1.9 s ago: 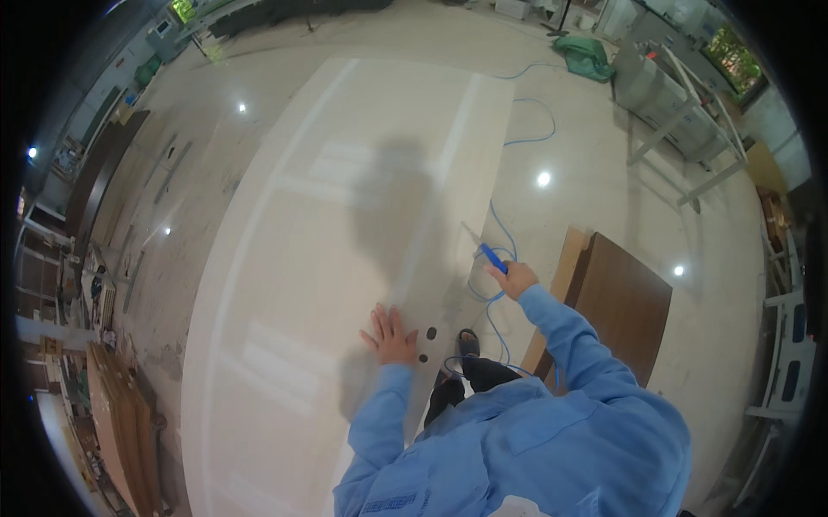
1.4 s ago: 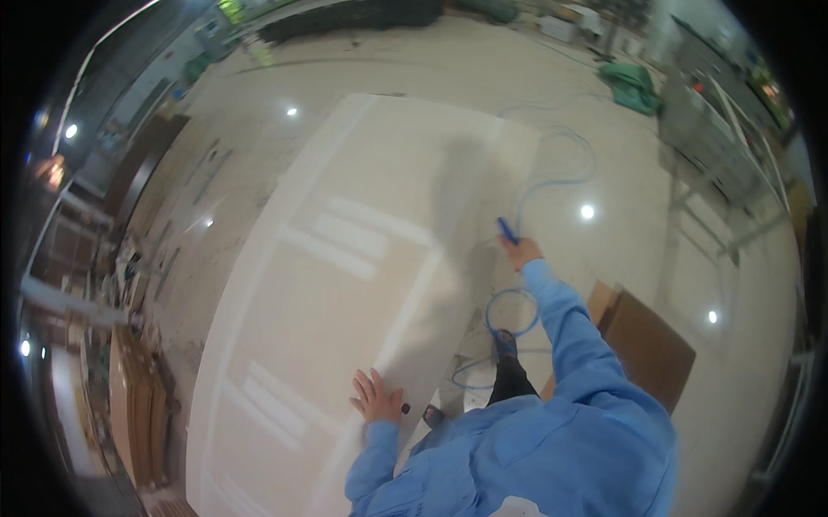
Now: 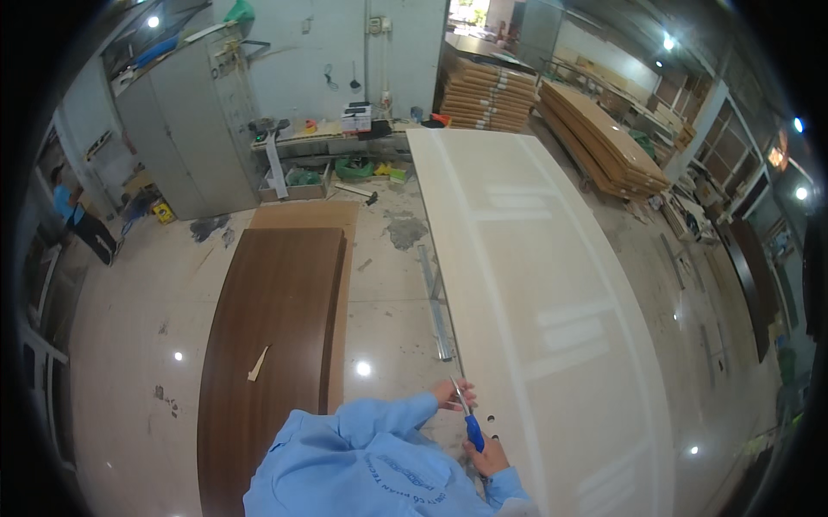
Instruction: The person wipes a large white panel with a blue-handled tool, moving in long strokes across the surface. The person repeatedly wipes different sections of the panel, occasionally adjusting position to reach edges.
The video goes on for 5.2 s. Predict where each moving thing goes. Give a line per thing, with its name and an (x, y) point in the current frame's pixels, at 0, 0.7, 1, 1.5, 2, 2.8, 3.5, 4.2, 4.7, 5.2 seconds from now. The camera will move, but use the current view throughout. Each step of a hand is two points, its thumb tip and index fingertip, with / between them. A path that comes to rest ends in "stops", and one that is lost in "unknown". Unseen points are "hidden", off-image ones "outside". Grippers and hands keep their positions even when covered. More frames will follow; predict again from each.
blue air blow gun with hose: (472, 425) outside outside outside outside outside outside outside outside outside
left hand: (464, 380)/(471, 386) (499, 489)/(521, 467) (509, 512)/(536, 500) outside outside outside outside outside outside outside
right hand: (463, 443)/(470, 441) outside outside outside outside unknown

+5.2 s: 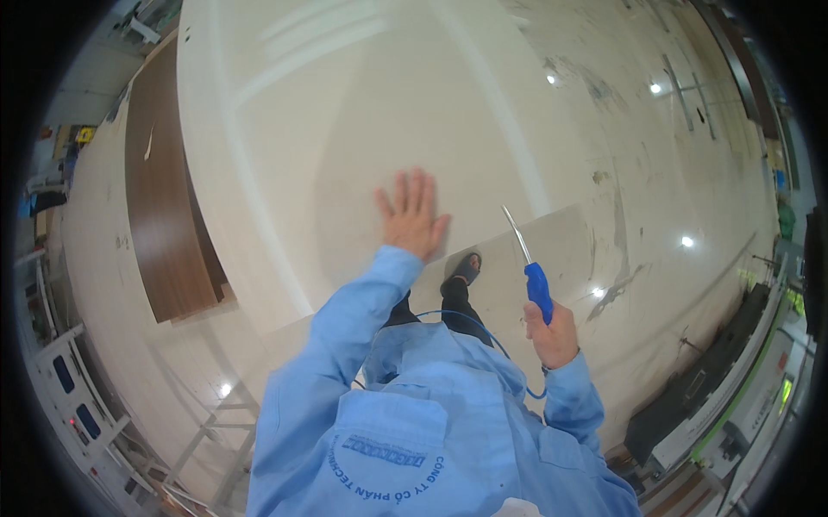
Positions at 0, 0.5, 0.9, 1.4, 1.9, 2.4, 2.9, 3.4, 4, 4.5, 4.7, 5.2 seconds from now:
blue air blow gun with hose: (537, 282) (567, 294) (568, 284) (601, 212) (622, 171) (639, 152) (572, 3) outside outside outside outside outside
left hand: (444, 217)/(426, 177) (514, 218)/(509, 179) (505, 144)/(482, 109) (498, 87)/(465, 62) (480, 83)/(447, 66) (497, 136)/(463, 137) (443, 42)/(410, 47) (352, 12)/(324, 25) (348, 14)/(333, 34) outside outside outside
right hand: (524, 302)/(528, 311) (563, 312)/(561, 321) (570, 306)/(573, 309) (611, 232)/(619, 234) (640, 191)/(633, 187) (661, 163)/(646, 153) (592, 10)/(588, 13) outside outside outside outside outside

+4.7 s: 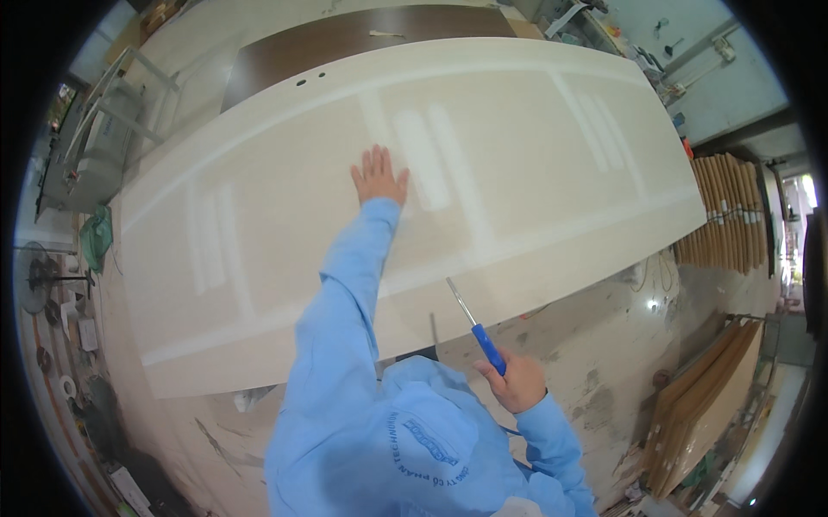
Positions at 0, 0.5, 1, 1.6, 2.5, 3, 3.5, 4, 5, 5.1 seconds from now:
blue air blow gun with hose: (485, 343) (616, 264) (649, 229) (679, 195) (581, 278) (626, 286) (633, 337) (665, 318) (701, 243) (702, 241)
left hand: (408, 173)/(386, 150) (540, 225)/(540, 192) (542, 218)/(542, 189) (532, 226)/(531, 197) (532, 223)/(533, 199) (556, 263)/(562, 232) (587, 234)/(579, 200) (613, 235)/(605, 205) (667, 227)/(662, 201) (667, 225)/(662, 200)
right hand: (477, 363)/(495, 364) (598, 276)/(596, 298) (631, 233)/(629, 260) (672, 191)/(669, 213) (592, 287)/(595, 299) (616, 301)/(607, 318) (636, 354)/(620, 360) (669, 327)/(659, 335) (708, 248)/(699, 260) (708, 246)/(698, 257)

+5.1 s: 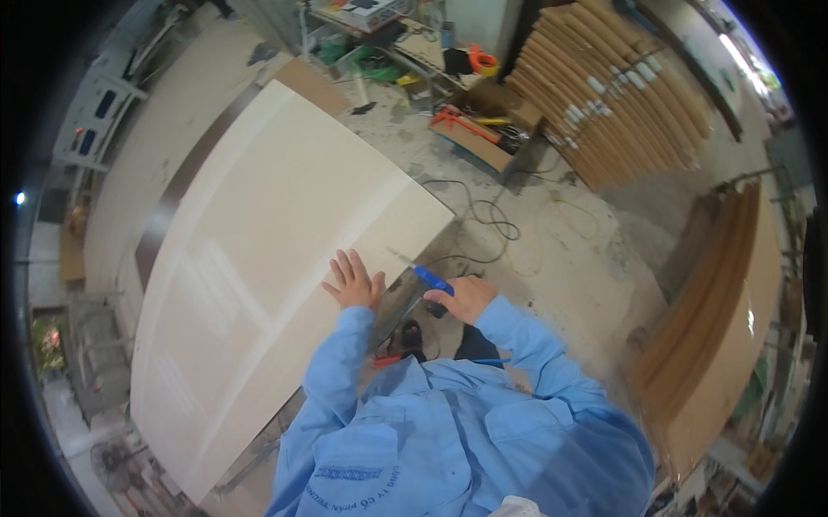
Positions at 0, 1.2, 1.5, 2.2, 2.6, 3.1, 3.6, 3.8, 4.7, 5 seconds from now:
blue air blow gun with hose: (428, 278) (428, 244) (443, 271) (339, 358) (346, 422) (341, 425) (293, 415) (280, 415) (265, 401) (263, 396)
left hand: (383, 275)/(350, 253) (393, 228)/(362, 222) (355, 264)/(346, 256) (402, 372)/(369, 370) (367, 431)/(366, 424) (353, 443)/(354, 440) (303, 436)/(305, 436) (291, 432)/(294, 435) (271, 418)/(274, 420) (268, 412)/(271, 413)
right hand: (429, 292)/(453, 295) (441, 258)/(454, 262) (455, 284)/(467, 281) (341, 381)/(357, 376) (354, 431)/(357, 415) (333, 313)/(313, 287) (371, 223)/(384, 192) (315, 305)/(312, 274) (290, 336)/(278, 310) (280, 341)/(266, 314)

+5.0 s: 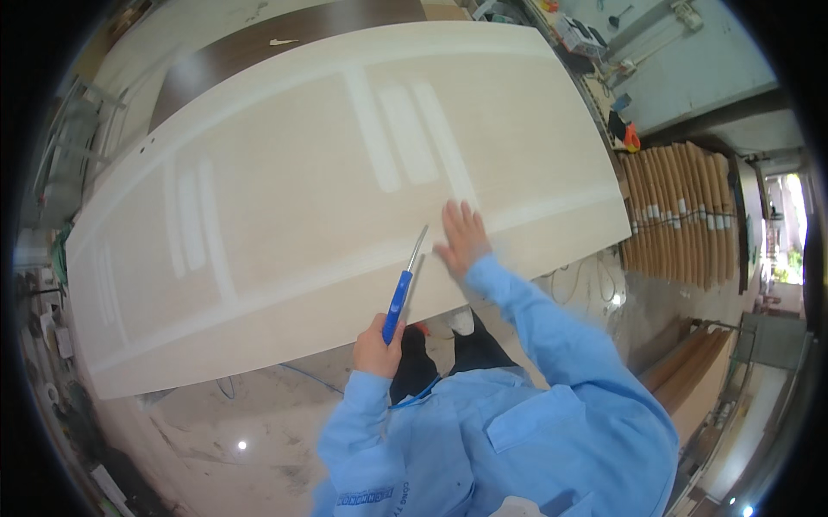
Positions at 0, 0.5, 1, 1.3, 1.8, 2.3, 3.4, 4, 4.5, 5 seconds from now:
blue air blow gun with hose: (399, 297) (404, 255) (393, 255) (341, 256) (361, 282) (282, 348) (229, 230) (209, 249) (193, 289) (186, 234)
left hand: (401, 322)/(393, 325) (419, 277)/(412, 281) (412, 278)/(403, 286) (365, 273)/(365, 282) (418, 345)/(364, 330) (346, 429)/(336, 419) (205, 303)/(186, 296) (196, 229)/(187, 216) (196, 242)/(206, 232) (189, 228)/(181, 209)
right hand: (435, 242)/(445, 204) (404, 143)/(407, 113) (424, 119)/(435, 94) (381, 231)/(377, 199) (352, 294)/(358, 301) (281, 363)/(296, 358) (218, 261)/(232, 260) (197, 270)/(216, 268) (189, 319)/(207, 299) (174, 263)/(204, 259)

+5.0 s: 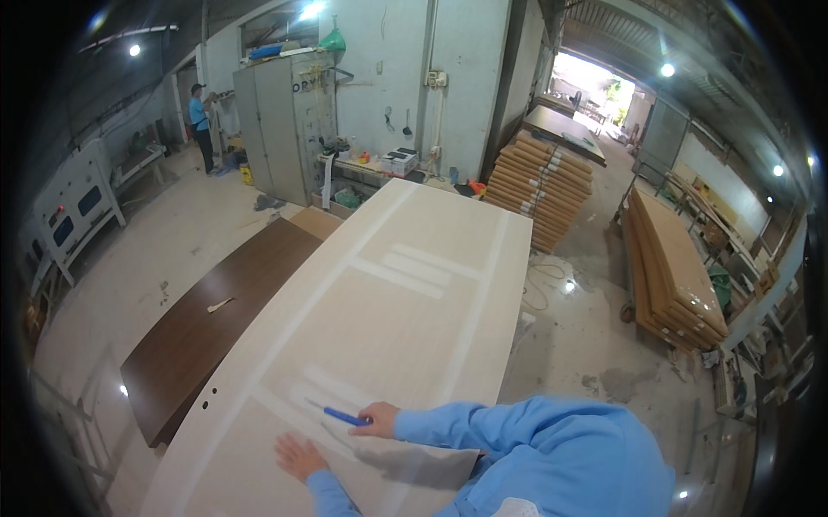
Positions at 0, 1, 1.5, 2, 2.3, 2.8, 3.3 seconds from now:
blue air blow gun with hose: (339, 415) (349, 507) outside outside outside outside outside
left hand: (308, 443)/(286, 436) (272, 501)/(251, 505) outside outside outside outside outside
right hand: (352, 438)/(365, 428) (373, 516)/(374, 502) outside outside outside outside outside

